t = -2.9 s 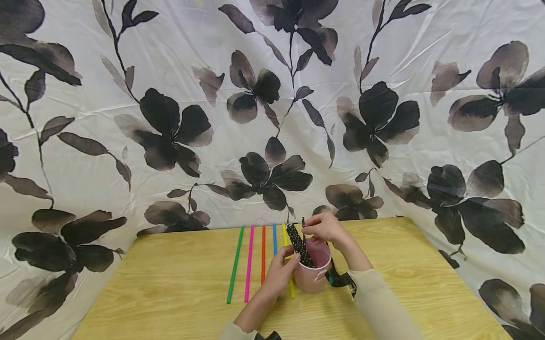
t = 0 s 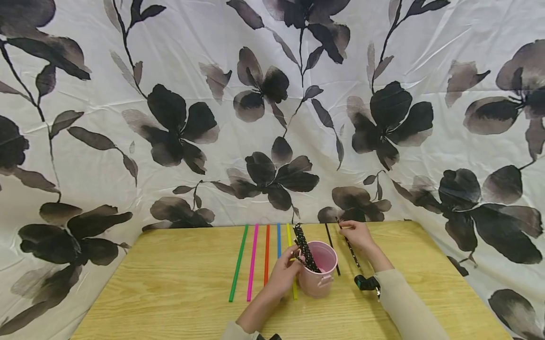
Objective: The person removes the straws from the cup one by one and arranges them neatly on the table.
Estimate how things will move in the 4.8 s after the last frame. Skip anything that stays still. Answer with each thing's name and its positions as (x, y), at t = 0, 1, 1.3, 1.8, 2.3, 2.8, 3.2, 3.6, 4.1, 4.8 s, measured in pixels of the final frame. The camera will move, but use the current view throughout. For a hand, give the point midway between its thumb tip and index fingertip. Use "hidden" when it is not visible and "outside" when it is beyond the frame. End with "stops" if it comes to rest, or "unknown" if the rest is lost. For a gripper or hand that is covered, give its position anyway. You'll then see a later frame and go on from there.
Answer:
right hand: (331, 227) (328, 234) (327, 233) (326, 234) (326, 235) (325, 234) (325, 233) (325, 234) (325, 234) (322, 216)

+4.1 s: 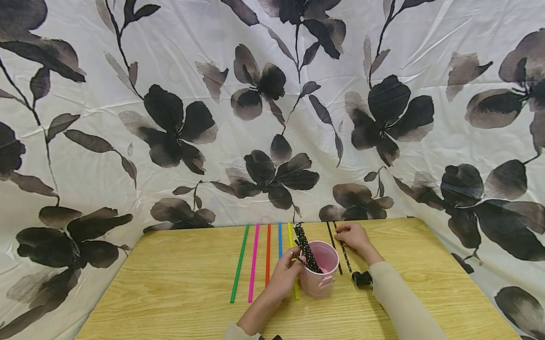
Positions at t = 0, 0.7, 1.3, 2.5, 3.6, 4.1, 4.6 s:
black straw with gold pattern: hidden hidden hidden (307, 248) (319, 211) (330, 211) (343, 219)
right hand: (327, 232) (323, 214) (299, 214) (296, 240) (307, 188) (316, 189) (327, 203)

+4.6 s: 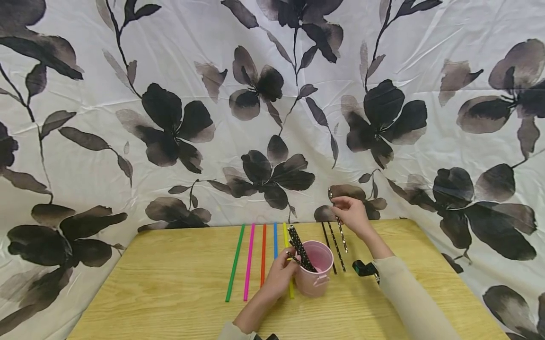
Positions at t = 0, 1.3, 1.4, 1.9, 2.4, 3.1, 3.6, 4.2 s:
black straw with gold pattern: (338, 220) (348, 246) stops
right hand: (322, 204) (333, 229) stops

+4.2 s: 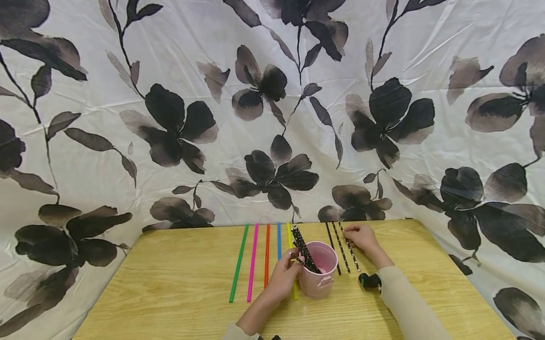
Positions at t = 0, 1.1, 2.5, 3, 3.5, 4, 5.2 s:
black dotted straw: hidden hidden (314, 243) (320, 244) (324, 245) (323, 247) (342, 221)
right hand: (334, 231) (297, 222) (300, 227) (306, 224) (312, 224) (314, 226) (344, 192)

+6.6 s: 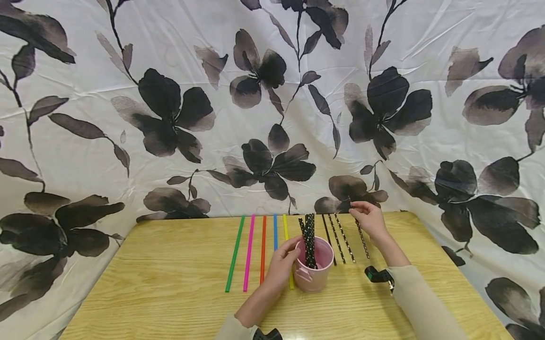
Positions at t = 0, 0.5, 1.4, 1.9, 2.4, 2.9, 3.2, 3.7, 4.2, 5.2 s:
black dotted straw: (360, 230) (363, 236) (355, 239) stops
right hand: (341, 206) (342, 213) (339, 222) stops

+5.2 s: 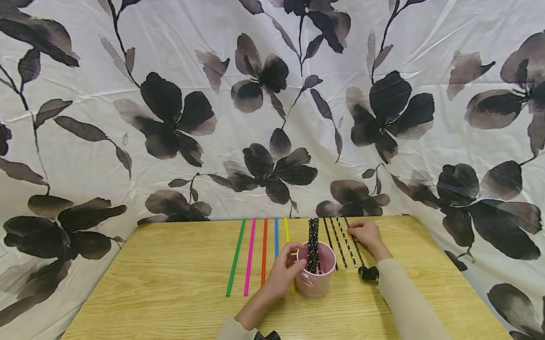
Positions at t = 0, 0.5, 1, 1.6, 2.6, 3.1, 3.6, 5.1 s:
black dotted straw: hidden hidden hidden hidden (310, 239) (324, 216) (348, 209) (369, 233)
right hand: (339, 227) (338, 216) (319, 206) (310, 217) (299, 228) (318, 190) (345, 184) (351, 211)

